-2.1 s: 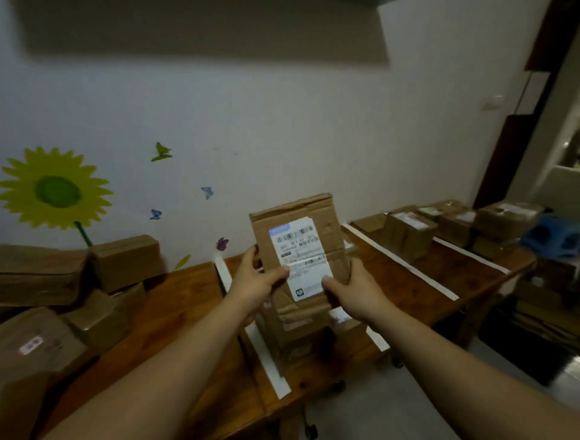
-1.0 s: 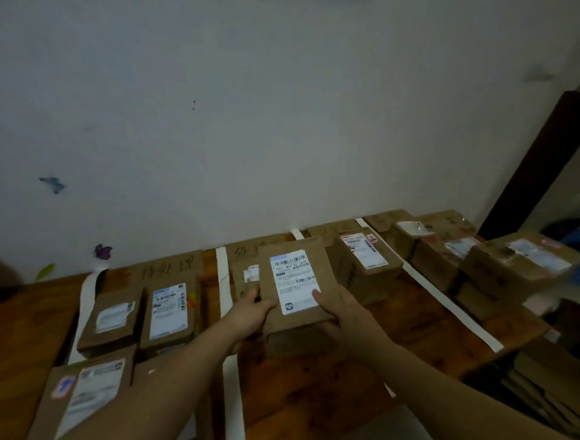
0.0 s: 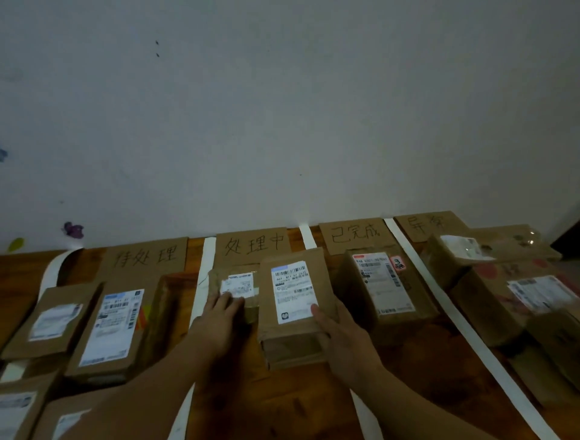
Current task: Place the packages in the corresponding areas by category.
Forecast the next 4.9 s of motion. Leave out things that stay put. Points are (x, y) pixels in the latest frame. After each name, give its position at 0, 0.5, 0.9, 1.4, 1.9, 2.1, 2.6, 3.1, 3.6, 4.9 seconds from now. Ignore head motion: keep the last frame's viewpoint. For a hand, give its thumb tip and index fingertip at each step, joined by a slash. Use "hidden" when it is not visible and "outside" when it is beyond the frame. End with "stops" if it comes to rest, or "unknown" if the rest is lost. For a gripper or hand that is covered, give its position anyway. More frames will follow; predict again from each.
cardboard box with blue-topped shipping label: (295, 304) (298, 293) (302, 290) stops
left hand: (233, 325)/(239, 289) (236, 325)/(233, 287) (76, 357)/(55, 305) outside unknown
right hand: (317, 329)/(312, 301) (298, 328)/(304, 290) (140, 339)/(149, 294) outside outside outside outside outside outside unknown

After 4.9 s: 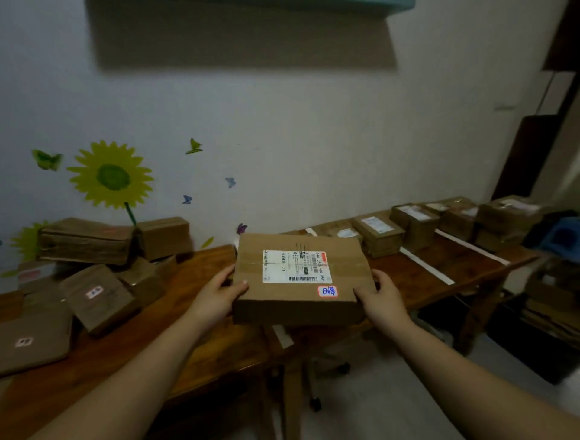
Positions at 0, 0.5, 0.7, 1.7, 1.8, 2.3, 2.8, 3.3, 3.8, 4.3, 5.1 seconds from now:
long cardboard box with white label and small sticker: (301, 277) (409, 263) (412, 257) (395, 274) (396, 275) (400, 271) (384, 275) (383, 267) (373, 253) stops
left hand: (245, 277)/(237, 259) (378, 266)/(361, 245) (386, 262)/(368, 244) (405, 274)/(389, 271) (414, 274)/(400, 271) (409, 274)/(392, 263) (382, 279)/(371, 267) (382, 271)/(370, 257) (326, 261)/(305, 246) (168, 302)/(134, 290) (34, 237)/(9, 230)
right hand: (355, 281)/(368, 266) (451, 267)/(468, 251) (445, 256)/(461, 243) (421, 261)/(418, 245) (423, 265)/(417, 249) (440, 284)/(417, 264) (421, 286)/(403, 268) (413, 274)/(399, 260) (349, 255)/(336, 244) (228, 280)/(224, 265) (103, 228)/(111, 222)

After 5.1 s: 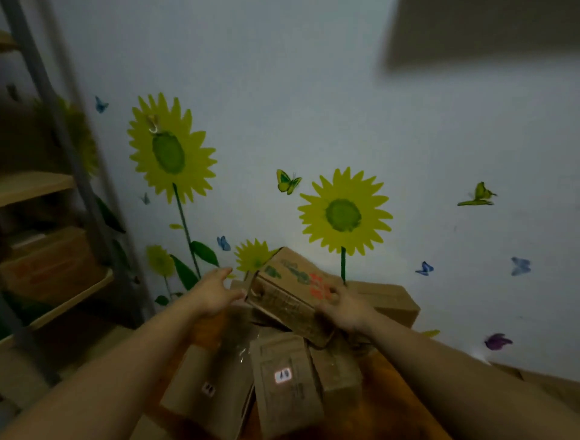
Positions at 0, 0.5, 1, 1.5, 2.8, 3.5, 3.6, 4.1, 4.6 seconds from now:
cardboard box with red and green print: (292, 294) (309, 280) (313, 296) (333, 327) hidden hidden hidden hidden hidden
left hand: (244, 290)/(229, 267) (260, 269)/(261, 267) (265, 275)/(256, 269) (253, 354)/(265, 336) unknown
right hand: (313, 301)/(323, 287) (314, 294)/(327, 287) (346, 273)/(359, 277) (417, 357)/(411, 363) unknown

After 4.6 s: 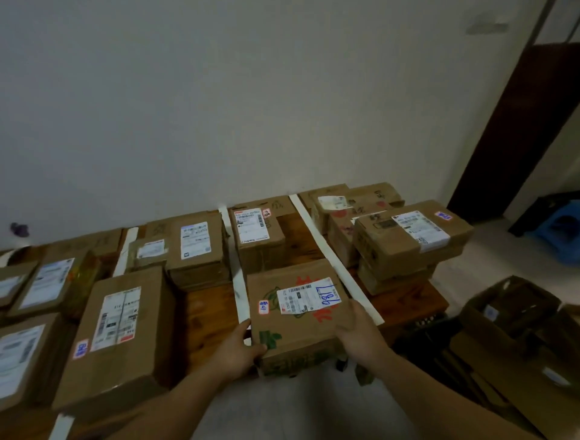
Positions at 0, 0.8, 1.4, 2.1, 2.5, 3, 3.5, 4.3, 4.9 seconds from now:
cardboard box with red and green print: (302, 313) (290, 307) (222, 317) stops
left hand: (264, 347)/(257, 319) (216, 321)/(202, 284) outside outside outside outside outside outside outside
right hand: (323, 312)/(331, 300) (268, 299)/(280, 269) outside outside outside outside outside outside outside

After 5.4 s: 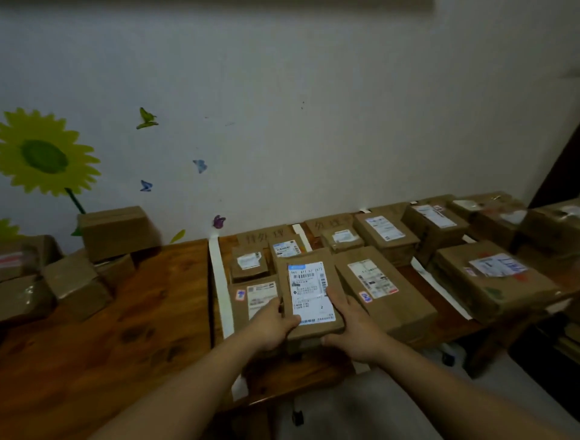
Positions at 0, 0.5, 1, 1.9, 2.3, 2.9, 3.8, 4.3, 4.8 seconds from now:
small cardboard box with number sticker and blue-topped label: (309, 296) (318, 290) (320, 284) stops
small box wrapped in glossy tape: (77, 285) (77, 285) (77, 285) (82, 278) (99, 291) (66, 259) (112, 297) (279, 309) (364, 268)
left hand: (300, 315)/(289, 295) (318, 303)/(309, 292) (205, 294)/(194, 275) (31, 284)/(27, 277) (66, 281)/(67, 289) (2, 264)/(4, 267) outside/(6, 281) (223, 314)/(229, 277) (349, 270)/(343, 237)
right hand: (319, 338)/(325, 281) (329, 315)/(329, 278) (234, 286)/(244, 262) (65, 273)/(87, 263) (70, 279)/(90, 273) (30, 259)/(55, 236) (70, 293)/(97, 273) (299, 328)/(302, 300) (388, 293)/(397, 267)

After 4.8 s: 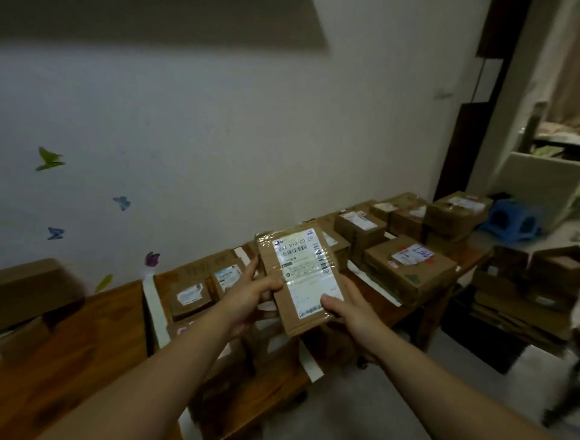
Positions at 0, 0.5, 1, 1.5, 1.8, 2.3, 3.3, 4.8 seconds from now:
small box wrapped in glossy tape: (302, 278) (339, 225) (402, 215) (408, 210) (410, 199) (400, 195) (390, 202) hidden
left hand: (282, 283)/(274, 253) (319, 221)/(313, 215) (371, 217)/(368, 218) (387, 209)/(384, 215) (390, 197)/(391, 207) (376, 232)/(362, 219) (376, 222)/(357, 210) outside
right hand: (317, 297)/(324, 272) (346, 238)/(349, 217) (403, 236)/(409, 202) (410, 237)/(405, 206) (412, 220)/(403, 204) (401, 209)/(390, 200) (380, 221)/(369, 212) (18, 355)/(10, 340)

